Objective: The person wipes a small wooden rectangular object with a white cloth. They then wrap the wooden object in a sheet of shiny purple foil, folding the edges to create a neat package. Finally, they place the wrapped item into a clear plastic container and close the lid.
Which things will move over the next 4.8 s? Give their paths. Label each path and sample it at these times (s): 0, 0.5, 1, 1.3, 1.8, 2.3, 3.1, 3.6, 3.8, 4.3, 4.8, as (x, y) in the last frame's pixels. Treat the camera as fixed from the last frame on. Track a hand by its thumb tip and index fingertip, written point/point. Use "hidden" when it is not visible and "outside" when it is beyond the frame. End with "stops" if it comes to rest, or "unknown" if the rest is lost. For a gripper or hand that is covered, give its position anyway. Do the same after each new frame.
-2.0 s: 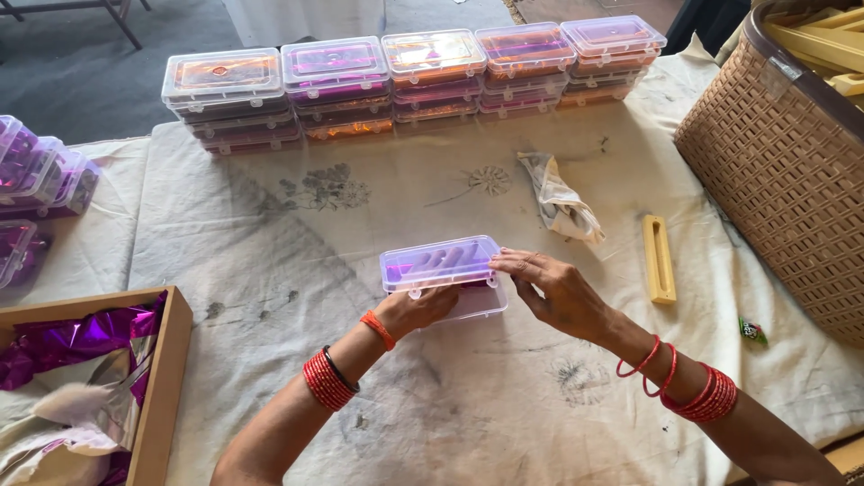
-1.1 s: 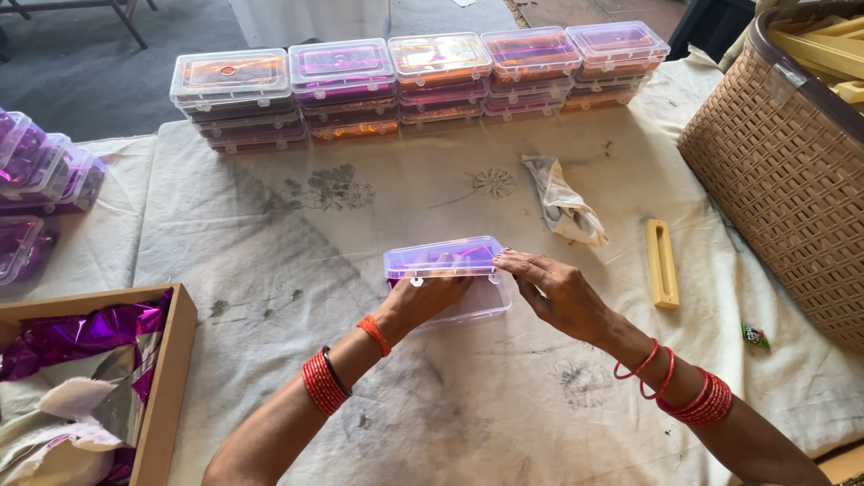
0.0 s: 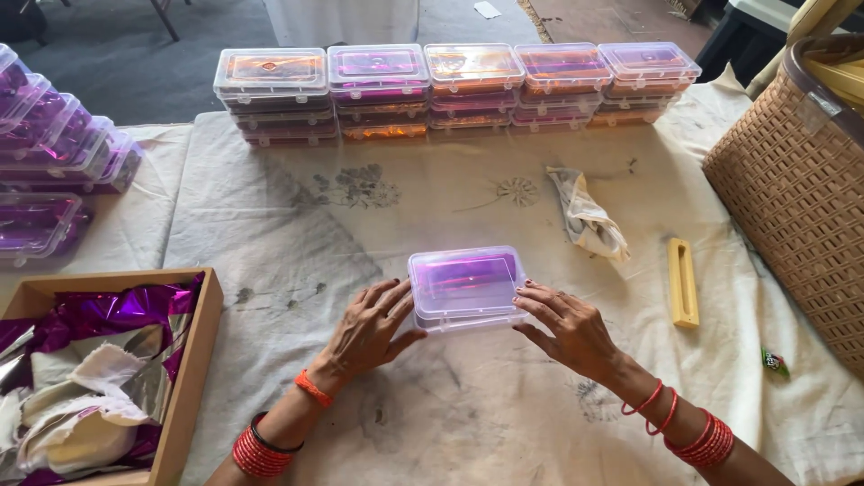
clear plastic container with hinged lid: (467, 288) (452, 281) (430, 188) (441, 186) stops
purple foil-wrapped package: (464, 273) (464, 273) (431, 180) (442, 178) stops
slotted wooden block: hidden hidden hidden hidden hidden hidden outside (464, 349) stops
white cloth: (587, 216) (587, 216) (587, 216) (587, 216) (587, 216) (587, 216) (587, 216) (587, 216) (587, 216) (551, 217) (461, 286)
left hand: (424, 334)/(417, 287) (404, 321)/(391, 287) (395, 314)/(394, 293) (394, 313)/(394, 299) (375, 323)/(375, 309) (384, 325)/(386, 308) (393, 318)/(393, 301) (395, 318)/(397, 281) (394, 319)/(398, 286) (417, 317)/(420, 296) (428, 285)/(469, 279)
right hand: (518, 323)/(518, 300) (495, 320)/(501, 306) (464, 219)/(476, 211) (469, 239)/(474, 205) outside outside outside/(849, 199) (508, 250)/(506, 222) (548, 232)/(566, 194) (565, 244)/(563, 218) (484, 311)/(491, 267)

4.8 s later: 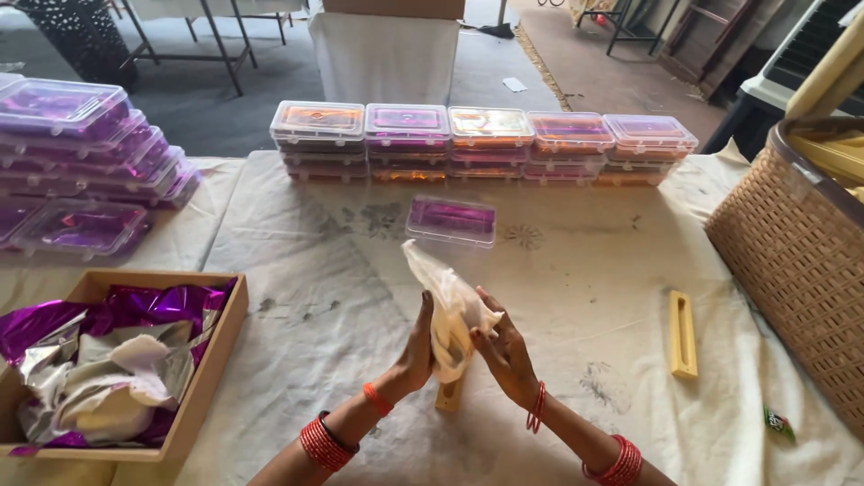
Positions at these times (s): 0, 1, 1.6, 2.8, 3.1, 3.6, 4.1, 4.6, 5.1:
slotted wooden block: (448, 387) (448, 387) (448, 387) (448, 387) (448, 387) (448, 387) (448, 387) (456, 346) (456, 335)
white cloth: (452, 308) (395, 328) (414, 354) (464, 326) (444, 343) (419, 349) (459, 352) (520, 317) (536, 307)
left hand: (421, 302)/(462, 305) (377, 286)/(391, 287) (403, 317)/(423, 319) (435, 309)/(390, 261) (413, 296)/(395, 256) (409, 295)/(397, 265) (412, 300)/(387, 253) (478, 374)/(469, 335) (455, 358)/(456, 307)
right hand: (472, 334)/(482, 294) (447, 376)/(436, 343) (433, 382)/(446, 317) (512, 304)/(521, 262) (501, 308)/(497, 287) (472, 346)/(479, 292) (499, 319)/(488, 331) (554, 288)/(538, 284) (569, 282)/(552, 277)

